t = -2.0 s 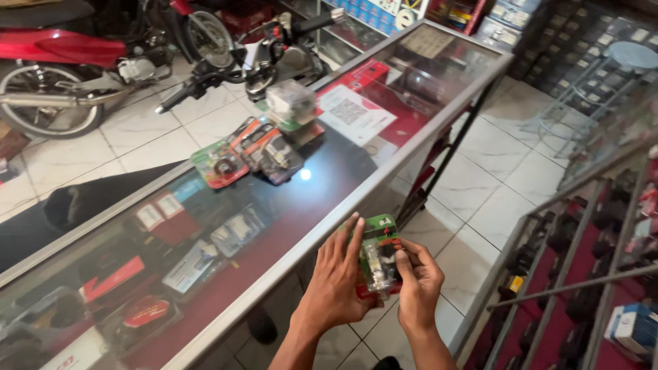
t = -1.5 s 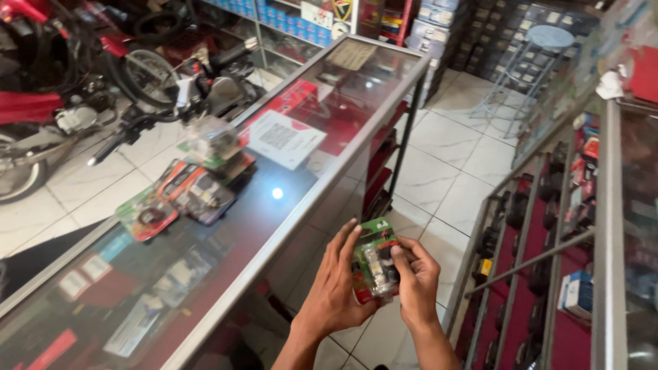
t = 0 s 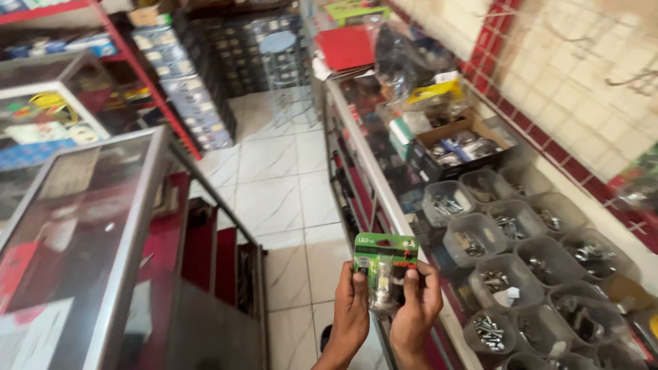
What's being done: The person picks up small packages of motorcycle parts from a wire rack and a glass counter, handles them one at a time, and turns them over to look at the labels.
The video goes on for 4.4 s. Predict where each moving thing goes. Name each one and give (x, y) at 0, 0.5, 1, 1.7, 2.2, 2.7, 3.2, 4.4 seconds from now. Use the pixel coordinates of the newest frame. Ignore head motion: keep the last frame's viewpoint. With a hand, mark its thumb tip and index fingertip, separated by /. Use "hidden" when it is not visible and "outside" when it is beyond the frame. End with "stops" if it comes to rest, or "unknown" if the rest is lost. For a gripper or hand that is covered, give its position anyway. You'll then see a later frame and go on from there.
green carded LED bulb blister pack: (385, 271) (430, 235) (471, 223) (495, 236) (567, 213) (597, 185) (628, 179) (644, 181)
left hand: (360, 271)/(372, 272) (403, 229)/(407, 231) (433, 215)/(435, 218) (481, 190)/(476, 196) (556, 149)/(563, 158) (630, 121)/(631, 133) (656, 127)/(649, 129) (598, 147)/(596, 128)
right hand: (412, 271)/(408, 264) (453, 237)/(450, 233) (494, 223)/(493, 218) (519, 237)/(513, 244) (599, 216)/(592, 224) (637, 186)/(634, 189) (649, 191)/(652, 195) (633, 194)/outside

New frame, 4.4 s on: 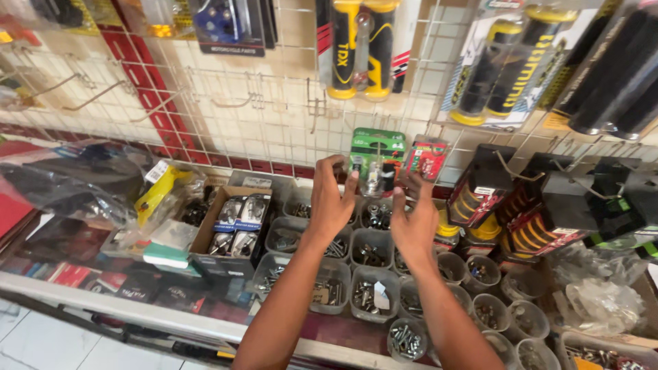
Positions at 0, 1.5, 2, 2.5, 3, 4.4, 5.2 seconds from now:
left hand: (356, 173)/(341, 158) outside outside outside unknown
right hand: (399, 190)/(413, 173) outside outside outside unknown

